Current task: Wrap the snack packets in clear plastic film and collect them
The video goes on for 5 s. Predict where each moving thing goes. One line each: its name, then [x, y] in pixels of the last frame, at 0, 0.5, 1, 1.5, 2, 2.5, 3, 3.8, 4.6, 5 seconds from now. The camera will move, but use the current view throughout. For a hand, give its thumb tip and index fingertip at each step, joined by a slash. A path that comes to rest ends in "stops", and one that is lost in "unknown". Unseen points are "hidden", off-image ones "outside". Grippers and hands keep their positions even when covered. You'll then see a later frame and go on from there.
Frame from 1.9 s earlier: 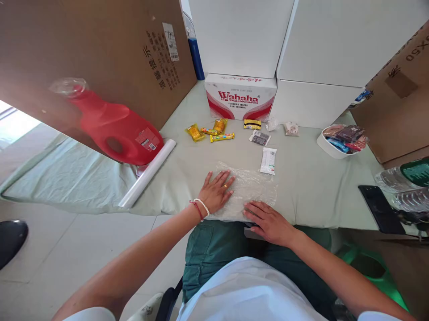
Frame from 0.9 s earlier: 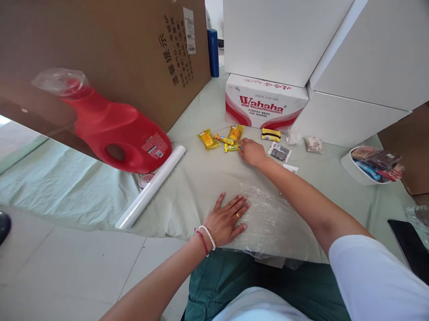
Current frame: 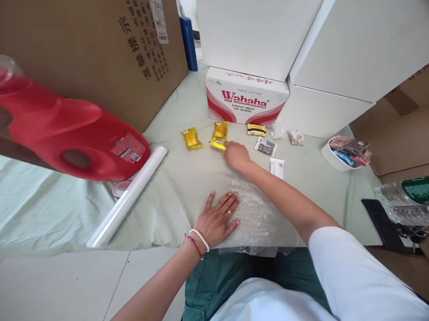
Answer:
clear plastic film sheet: [255, 216] [255, 216] [255, 216] [255, 216] [255, 216] [255, 216] [255, 216] [255, 216] [262, 209] [260, 198]
white snack packet: [277, 168] [277, 168] [282, 168] [270, 203] [272, 214] [259, 213] [260, 209] [252, 215] [263, 216] [263, 216]
yellow snack stick: [218, 145] [287, 160] [282, 163] [269, 192] [275, 198] [257, 210] [260, 206] [252, 215] [262, 216] [262, 216]
yellow snack stick: [220, 141] [296, 158] [286, 158] [273, 186] [271, 192] [254, 200] [257, 198] [249, 208] [259, 208] [259, 208]
left hand: [239, 221]/[242, 199] [236, 219]/[239, 198] [240, 223]/[239, 200] [242, 225]/[239, 199] [241, 225]/[238, 199] [241, 224]/[237, 198] [242, 225]/[237, 198] [244, 227]/[237, 198] [221, 254]/[233, 227] [222, 200]/[218, 195]
right hand: [227, 151]/[224, 148] [290, 169]/[292, 166] [281, 177]/[287, 166] [279, 205]/[271, 185] [281, 207]/[272, 191] [265, 212]/[258, 196] [267, 211]/[261, 194] [259, 217]/[252, 199] [287, 237]/[279, 230] [288, 206]/[282, 199]

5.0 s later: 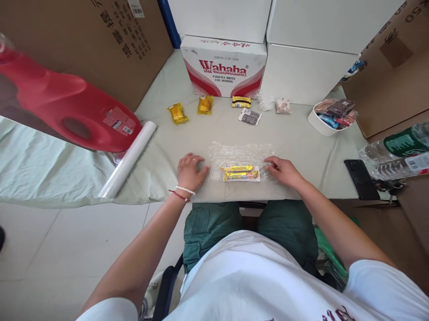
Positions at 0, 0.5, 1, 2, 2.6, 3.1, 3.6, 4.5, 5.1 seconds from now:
clear plastic film sheet: [241, 162] [238, 162] [237, 169] [238, 171] [246, 170] [252, 173] [244, 171] [234, 166] [234, 174]
white snack packet: [242, 176] [242, 176] hidden hidden hidden [246, 175] [243, 174] [232, 167] [234, 174]
yellow snack stick: [241, 176] [241, 176] [238, 175] [231, 172] [239, 173] [246, 174] [242, 172] hidden hidden
left hand: [207, 165]/[203, 161] [227, 191]/[236, 181] [229, 180]/[236, 178] [215, 168]/[211, 165] [244, 184]/[243, 169] [246, 187]/[246, 170] [243, 185]/[248, 170] [202, 171]/[194, 158] [236, 171]/[232, 167]
right hand: [267, 167]/[264, 163] [240, 153]/[241, 139] [237, 176]/[226, 172] [238, 179]/[225, 176] [245, 185]/[234, 183] [266, 172]/[271, 165] [256, 164]/[254, 167] [242, 172]/[232, 167] [240, 172]/[236, 164]

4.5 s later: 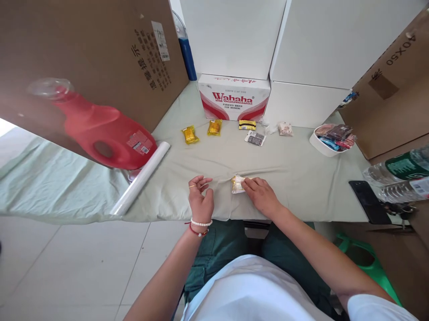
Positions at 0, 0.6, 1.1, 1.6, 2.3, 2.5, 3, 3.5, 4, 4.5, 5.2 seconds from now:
clear plastic film sheet: [241, 185] [243, 194] [303, 147] [295, 129] [300, 131] stops
clear plastic film sheet: [270, 128] [270, 128] [270, 128] [270, 128] [269, 161] [261, 183] [253, 190] [248, 193] [252, 194] [246, 188] [260, 191]
white snack packet: [239, 185] [243, 194] [303, 147] [295, 129] [300, 131] stops
left hand: [211, 189]/[205, 177] [244, 191]/[240, 186] [212, 184]/[211, 181] [199, 192]/[200, 191] [228, 189]/[230, 191] [255, 188]/[251, 187] [233, 183]/[229, 187] [246, 191]/[242, 197] [231, 179]/[229, 183] [223, 180]/[219, 175] [239, 210]/[236, 182]
right hand: [248, 191]/[239, 185] [249, 191]/[243, 183] [302, 148]/[304, 143] [292, 120]/[293, 121] [273, 166]/[275, 168] [267, 185]/[267, 188] [283, 198]/[282, 199] [258, 199]/[257, 196] [274, 191]/[274, 196] [273, 187]/[272, 189] [289, 180]/[288, 182]

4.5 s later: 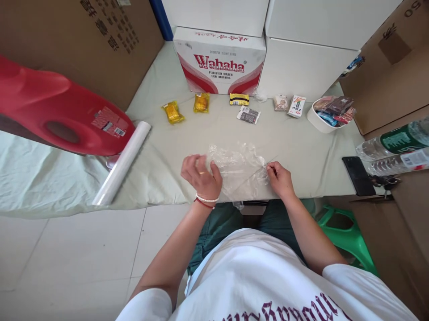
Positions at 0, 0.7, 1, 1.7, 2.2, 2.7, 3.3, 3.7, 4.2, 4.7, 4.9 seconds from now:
clear plastic film sheet: [240, 169] [254, 172] [252, 173] [246, 169] [245, 168] [248, 169] [248, 166] [249, 167] [243, 167] stops
left hand: [214, 163]/[209, 157] [234, 192]/[229, 164] unknown
right hand: [268, 167]/[266, 170] [284, 159]/[283, 162] [263, 162]/[265, 158] [229, 200]/[221, 191] [216, 210]/[212, 200] [268, 145]/[264, 144] [268, 135]/[272, 135] [274, 135]/[279, 138] [269, 176]/[264, 168] [287, 159]/[282, 158] [258, 124]/[259, 118]

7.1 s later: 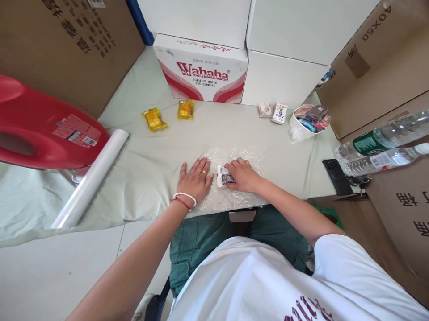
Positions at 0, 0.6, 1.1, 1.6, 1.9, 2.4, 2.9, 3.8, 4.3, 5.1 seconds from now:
clear plastic film sheet: [229, 178] [229, 178] [229, 178] [229, 178] [229, 178] [232, 177] [227, 174] [228, 176] [229, 180] [232, 189]
crumpled clear plastic film: [297, 134] [294, 135] [249, 107] [245, 109] stops
left hand: [211, 175]/[212, 160] [211, 175]/[212, 160] [211, 174]/[212, 157] [212, 175]/[212, 160] [208, 175]/[208, 159] [201, 208]/[206, 202] [198, 162]/[198, 160] [186, 195]/[198, 193] [193, 186]/[198, 186] [218, 179]/[223, 181]
right hand: [227, 185]/[225, 170] [285, 141]/[290, 132] [252, 109]/[251, 109] [248, 172]/[244, 168] [249, 207]/[241, 201] [252, 194]/[244, 193] [254, 167]/[252, 166] [230, 159]/[233, 157] [229, 171]/[225, 172] [224, 187]/[218, 183]

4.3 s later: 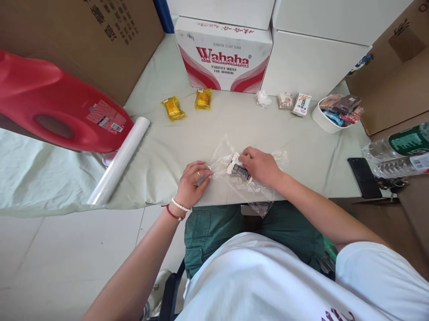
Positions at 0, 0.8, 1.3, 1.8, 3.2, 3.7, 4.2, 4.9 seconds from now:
clear plastic film sheet: [245, 171] [247, 181] [243, 171] [246, 171] [248, 177] [248, 169] [239, 167] [249, 171]
dark snack packet with white edges: [241, 170] [241, 166] [240, 164] [243, 166] [245, 158] [246, 163] [236, 164] [240, 164]
left hand: [209, 176]/[213, 176] [234, 170]/[239, 172] [236, 150]/[236, 151] [235, 148]/[235, 150] [244, 146]/[245, 147] [240, 146]/[239, 144] [233, 154]/[229, 153] [246, 181]/[244, 162]
right hand: [245, 162]/[240, 164] [239, 178]/[233, 174] [248, 182]/[235, 176] [245, 184]/[241, 179] [252, 172]/[241, 174] [245, 171]/[254, 156] [247, 165]/[244, 157] [266, 180]/[260, 173]

